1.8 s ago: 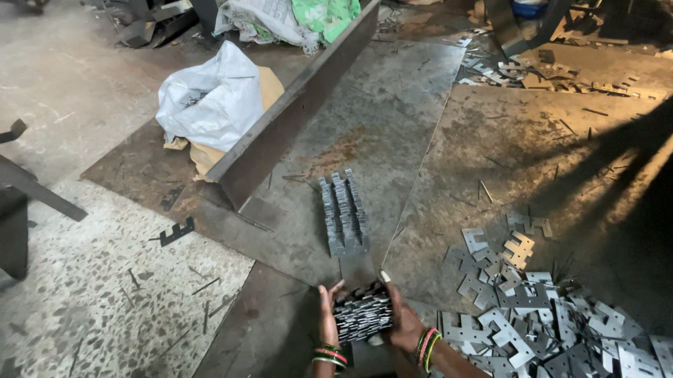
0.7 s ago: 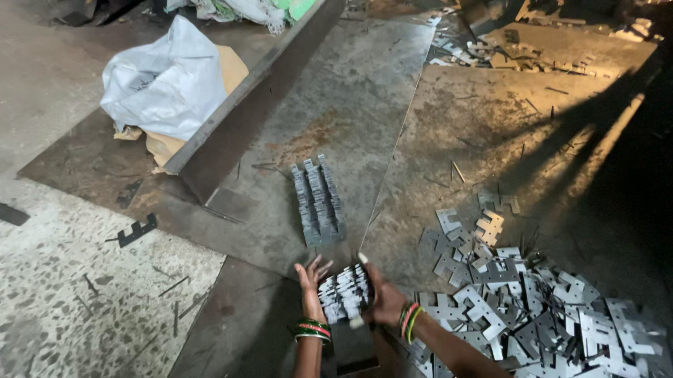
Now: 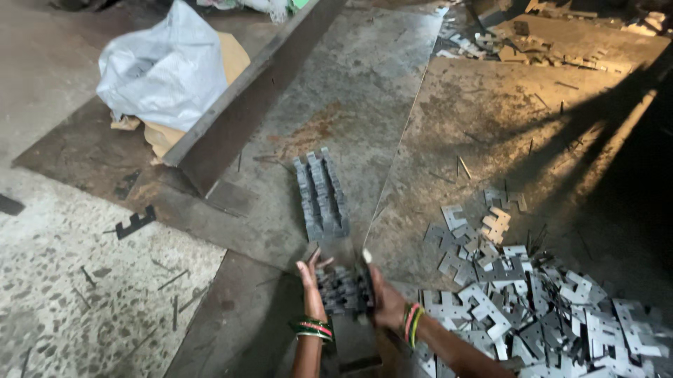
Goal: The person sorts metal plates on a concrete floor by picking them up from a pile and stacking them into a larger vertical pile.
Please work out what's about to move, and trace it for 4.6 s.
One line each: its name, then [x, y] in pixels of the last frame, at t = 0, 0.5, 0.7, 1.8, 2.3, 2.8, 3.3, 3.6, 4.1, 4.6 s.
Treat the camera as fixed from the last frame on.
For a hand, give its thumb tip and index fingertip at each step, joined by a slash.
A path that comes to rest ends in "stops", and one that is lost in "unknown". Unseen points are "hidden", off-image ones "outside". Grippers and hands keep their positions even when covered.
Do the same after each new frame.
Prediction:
bundle of E-shaped metal plates: [346, 291] [348, 293] [352, 298] [360, 309] [358, 310] [360, 316] [336, 238] [338, 235] [326, 233] [326, 233]
left hand: [298, 263]/[321, 249] [307, 270]/[329, 256] [305, 276]/[324, 259] [305, 296]/[334, 275] [301, 296]/[333, 275] [316, 298]/[333, 282] [288, 222]/[295, 212] [292, 227]/[303, 216] [325, 270]/[313, 249] [393, 305]/[395, 289]
right hand: [360, 309]/[366, 257] [367, 318]/[375, 265] [369, 320]/[377, 270] [366, 348]/[388, 284] [374, 339]/[385, 289] [375, 338]/[383, 285] [356, 260]/[364, 215] [352, 258]/[360, 216] [469, 274]/[476, 253] [466, 305]/[467, 287]

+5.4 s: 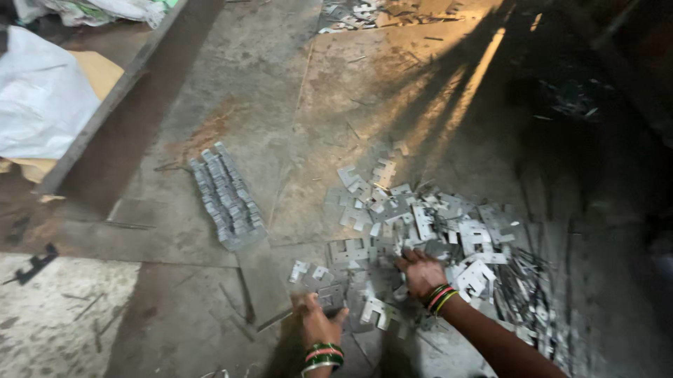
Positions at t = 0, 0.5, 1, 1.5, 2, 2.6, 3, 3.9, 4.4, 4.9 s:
bundle of E-shaped metal plates: hidden [357, 299] [356, 320] [362, 324] [369, 330] [367, 323] [366, 321] [368, 325] stops
left hand: [344, 310]/[316, 296] [340, 293]/[343, 290] [356, 314]/[360, 304] [331, 307]/[365, 305] [343, 307]/[362, 304] [360, 314]/[361, 301] [355, 306]/[371, 303] [353, 301]/[372, 305] [366, 311]/[379, 311] [358, 302]/[382, 311]
right hand: [411, 277]/[397, 257] [413, 278]/[408, 258] [418, 312]/[425, 301] [433, 275]/[458, 254] [427, 277]/[411, 262] [452, 310]/[450, 304] [436, 294]/[417, 276] [434, 285]/[423, 268] [481, 265]/[480, 265] [433, 289]/[447, 265]

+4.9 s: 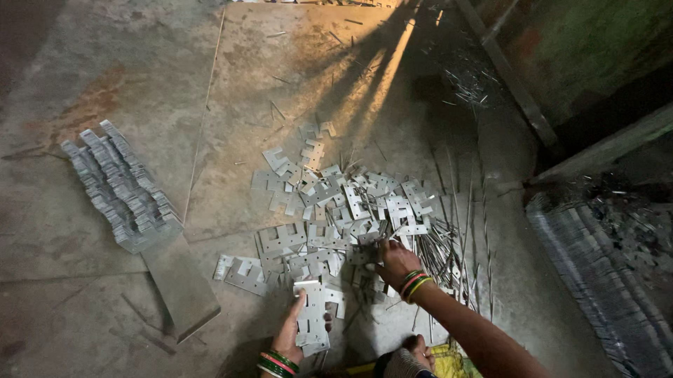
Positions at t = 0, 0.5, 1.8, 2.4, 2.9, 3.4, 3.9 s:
left hand: [297, 290]/[322, 296] [307, 296]/[320, 298] [312, 308]/[309, 297] [299, 301]/[310, 296] [302, 305]/[309, 302] [296, 300]/[305, 294] [308, 306]/[312, 301]
right hand: [370, 267]/[382, 243] [406, 259]/[400, 238] [375, 276]/[370, 265] [396, 264]/[383, 247] [394, 281]/[390, 268] [369, 291]/[359, 276] [385, 270]/[365, 262]

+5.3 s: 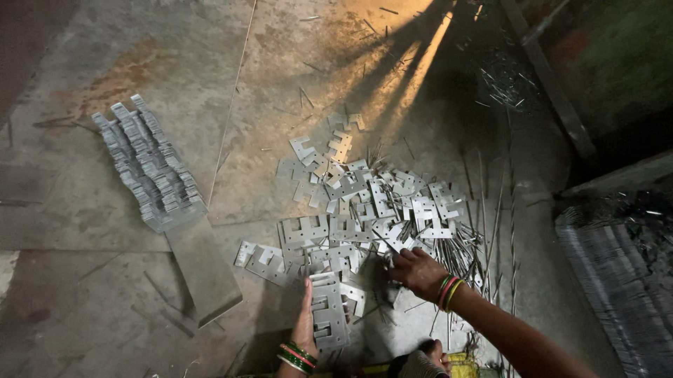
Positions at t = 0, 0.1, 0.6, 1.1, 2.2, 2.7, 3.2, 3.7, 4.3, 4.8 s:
bundle of E-shaped metal plates: [327, 311] [325, 310] [325, 317] [312, 310] [294, 320] [303, 318] [297, 318] [292, 333] [283, 337] [287, 329]
left hand: [307, 280]/[335, 286] [305, 281]/[333, 285] [313, 296]/[324, 289] [305, 294]/[312, 289] [297, 306]/[300, 300] [271, 299]/[290, 288] [290, 307]/[300, 300] [294, 315]/[300, 311] [280, 317]/[283, 311] [280, 316]/[291, 312]
right hand: [404, 280]/[392, 272] [401, 276]/[391, 275] [400, 249]/[397, 231] [372, 279]/[360, 247] [352, 270]/[347, 258] [339, 292]/[339, 271] [373, 289]/[374, 276] [325, 272]/[337, 252] [356, 273]/[356, 256] [338, 309]/[324, 294]

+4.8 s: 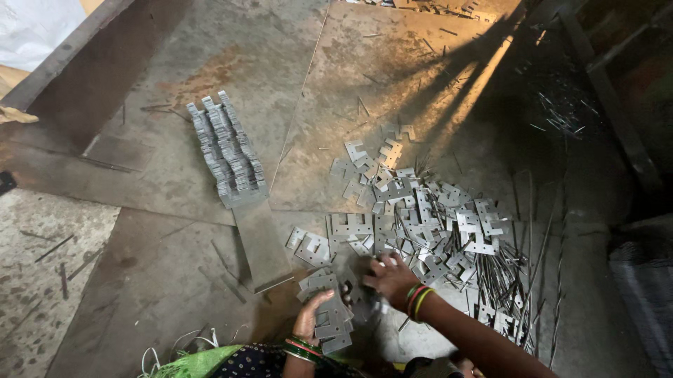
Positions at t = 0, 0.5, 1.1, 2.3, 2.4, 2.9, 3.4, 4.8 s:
bundle of E-shaped metal plates: [327, 309] [329, 307] [329, 310] [241, 316] [239, 312] [282, 217] [262, 204] [258, 214]
left hand: [321, 295]/[332, 294] [323, 288]/[330, 288] [313, 297]/[322, 288] [235, 304]/[244, 294] [230, 299]/[238, 292] [286, 230]/[273, 200] [264, 224]/[219, 188] [310, 243]/[305, 226]
right hand: [376, 297]/[364, 280] [399, 286]/[398, 271] [370, 287]/[374, 273] [323, 340]/[307, 331] [353, 333]/[330, 327] [331, 252]/[320, 213] [292, 211]/[293, 175] [333, 211]/[340, 179]

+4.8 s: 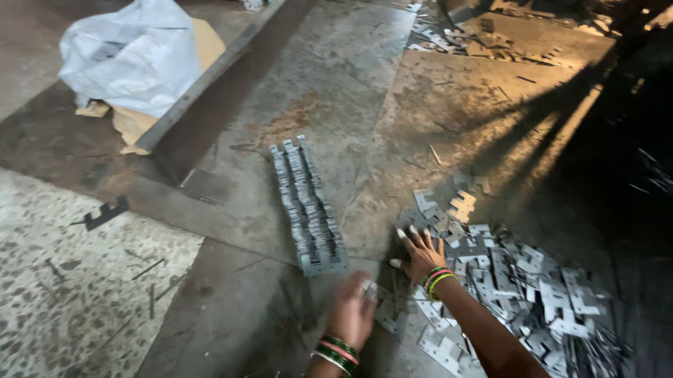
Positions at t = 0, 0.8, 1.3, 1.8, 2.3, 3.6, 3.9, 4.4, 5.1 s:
small bunch of E-shaped metal plates: hidden [399, 302] [405, 318] [406, 349] [418, 360] [396, 351] [394, 350] [398, 347] [393, 353]
left hand: [370, 296]/[366, 277] [387, 299]/[389, 296] [417, 325]/[406, 308] [407, 346]/[402, 340] [415, 360]/[413, 349] [401, 346]/[392, 332] [395, 340]/[387, 330] [389, 336]/[392, 326] [371, 330]/[391, 326]
right hand: [393, 262]/[402, 229] [451, 321]/[442, 308] [446, 338]/[446, 321] [466, 358]/[464, 349] [463, 350]/[458, 328] [466, 328]/[441, 312] [459, 335]/[444, 321] [476, 317]/[468, 312] [446, 317]/[450, 293]

